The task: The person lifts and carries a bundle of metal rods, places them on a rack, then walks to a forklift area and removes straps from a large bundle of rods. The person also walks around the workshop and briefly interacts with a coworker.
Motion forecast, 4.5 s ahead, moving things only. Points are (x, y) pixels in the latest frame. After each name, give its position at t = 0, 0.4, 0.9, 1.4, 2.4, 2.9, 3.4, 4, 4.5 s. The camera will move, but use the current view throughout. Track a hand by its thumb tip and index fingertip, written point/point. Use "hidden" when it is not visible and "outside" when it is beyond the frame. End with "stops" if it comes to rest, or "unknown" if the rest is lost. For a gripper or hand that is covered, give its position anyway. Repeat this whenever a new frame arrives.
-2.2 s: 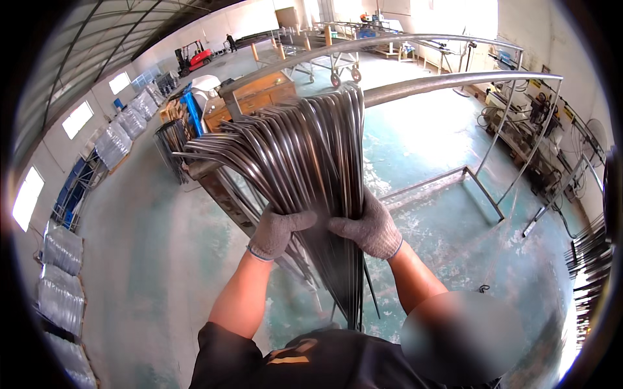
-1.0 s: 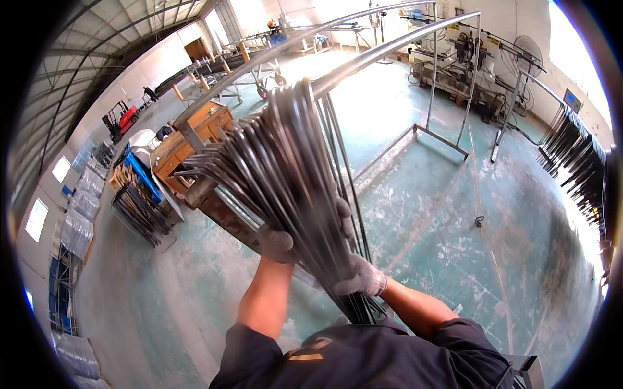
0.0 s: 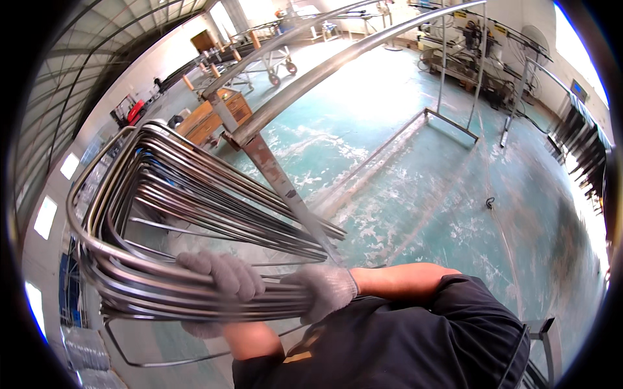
bundle of U-shaped bent metal rods: (170, 233) (165, 329) (225, 363) outside (543, 345) (548, 345) (546, 357) (549, 356) (550, 370)
left hand: (203, 325)/(206, 266) outside/(223, 356) outside outside outside/(524, 387) (503, 383)/(517, 382) (505, 377)/(506, 378) (521, 363)/(532, 352) (522, 370)/(530, 372)
right hand: (309, 319)/(287, 298) (317, 365)/(289, 352) outside/(291, 384) outside (479, 384)/(488, 373) outside/(529, 383) unknown

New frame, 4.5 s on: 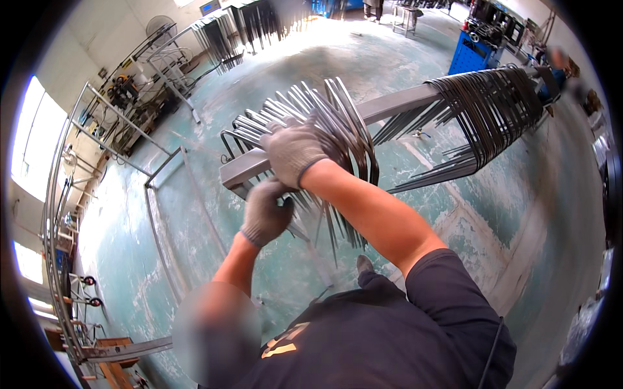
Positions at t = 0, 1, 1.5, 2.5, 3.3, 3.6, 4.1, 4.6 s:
bundle of U-shaped bent metal rods: (316, 141) (310, 150) (321, 162) (358, 148) (353, 148) (365, 134) (373, 141) (373, 146)
left hand: (285, 198)/(296, 184) (280, 121)/(265, 114) (281, 143)/(274, 131) (318, 162)/(328, 164) (350, 194)/(342, 178) (369, 187)/(366, 174) (364, 193)/(361, 189) (367, 204)/(362, 209)
right hand: (277, 153)/(272, 141) (338, 130)/(323, 136) (377, 167)/(337, 171) (402, 144)/(362, 140) (391, 183)/(386, 168) (402, 152)/(398, 147) (416, 159)/(435, 150) (312, 147)/(287, 120)

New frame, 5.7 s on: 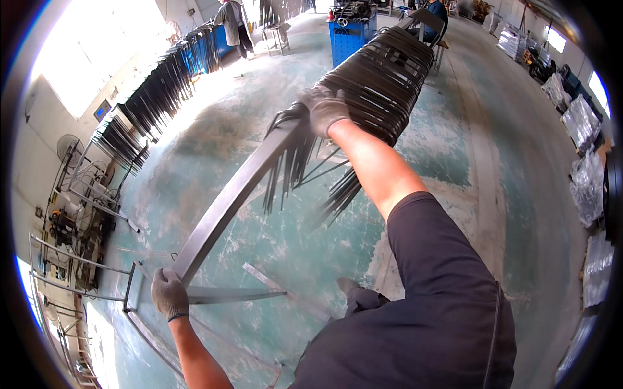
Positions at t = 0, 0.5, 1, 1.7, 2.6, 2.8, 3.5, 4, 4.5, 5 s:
bundle of U-shaped bent metal rods: (326, 126) (382, 89) (375, 100) (375, 100) (375, 100) (375, 100) hidden hidden hidden hidden
left hand: (166, 271)/(168, 277) (167, 273)/(168, 273) (169, 275)/(170, 275) (277, 380)/(280, 378) (191, 335)/(193, 334) (160, 317)/(164, 316) (132, 280)/(135, 280) (112, 261)/(115, 262) (103, 249)/(106, 252) (97, 252)/(100, 254)
right hand: (314, 114)/(302, 93) (354, 61)/(353, 57) (233, 206)/(214, 201) (216, 259)/(186, 237) (129, 269)/(127, 260) (150, 254)/(154, 244) (165, 228)/(170, 227) (118, 213)/(122, 210) (134, 211)/(136, 210) (87, 221)/(89, 221)

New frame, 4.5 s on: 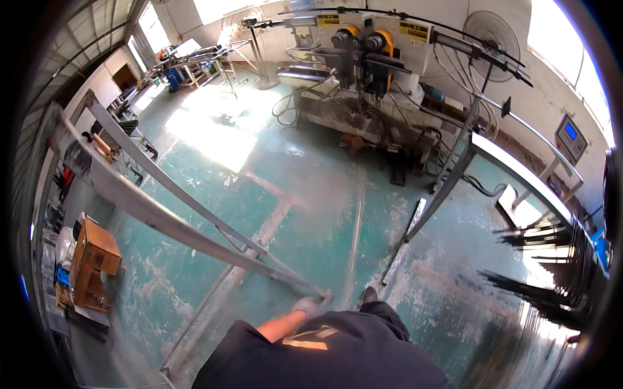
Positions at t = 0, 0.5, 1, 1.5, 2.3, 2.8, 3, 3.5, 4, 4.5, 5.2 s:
left hand: (322, 304)/(319, 305) (325, 252)/(325, 250) (280, 192)/(281, 194) (257, 164)/(257, 168) (209, 135)/(210, 137) (197, 121)/(198, 122) (196, 120)/(197, 121) (185, 114)/(187, 115) (188, 98)/(188, 98) (194, 73)/(195, 74) (210, 51)/(210, 52)
right hand: (400, 355)/(403, 354) (399, 179)/(400, 180) (376, 198)/(381, 202) (307, 123)/(310, 125) (274, 126)/(280, 128) (215, 84)/(218, 86) (211, 86)/(214, 87) (226, 102)/(229, 103) (207, 57)/(209, 56) (219, 46)/(223, 44) (220, 48)/(224, 43)

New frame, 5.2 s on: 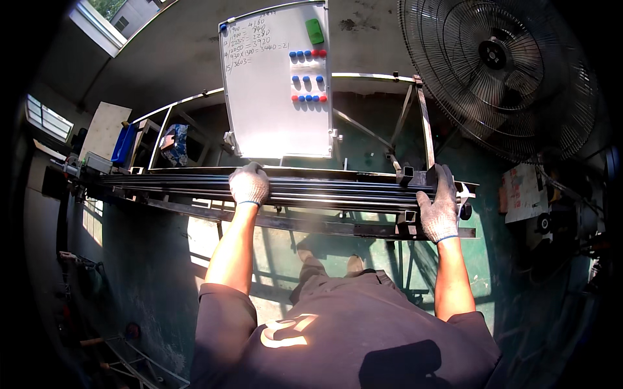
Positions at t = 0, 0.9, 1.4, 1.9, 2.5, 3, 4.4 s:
left hand: (259, 169)/(258, 169) (269, 170)/(269, 172) (272, 171)/(271, 174) (272, 170)/(270, 175) (276, 172)/(272, 177) (277, 178)/(274, 183) (279, 175)/(278, 176)
right hand: (426, 194)/(442, 167) (426, 195)/(440, 179) (425, 193)/(437, 180) stops

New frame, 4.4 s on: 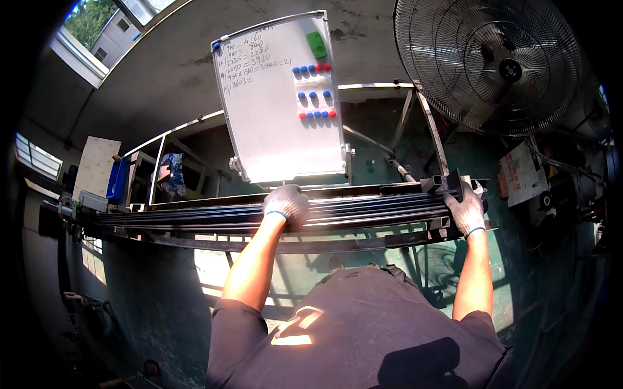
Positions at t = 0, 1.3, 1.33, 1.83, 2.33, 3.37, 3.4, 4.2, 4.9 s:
left hand: (302, 197)/(299, 198) (303, 196)/(298, 198) (303, 196)/(298, 198) (301, 194)/(296, 195) (297, 189)/(291, 191) (329, 343)/(328, 340) (324, 353)/(322, 351) (329, 376)/(331, 375) (266, 377)/(269, 375)
right hand: (449, 196)/(456, 184) (449, 196)/(455, 184) (448, 196)/(455, 184) (448, 196)/(453, 184) (449, 196)/(453, 185) (455, 168)/(458, 160) (455, 166)/(458, 158) (386, 292)/(389, 286) (244, 323)/(248, 319)

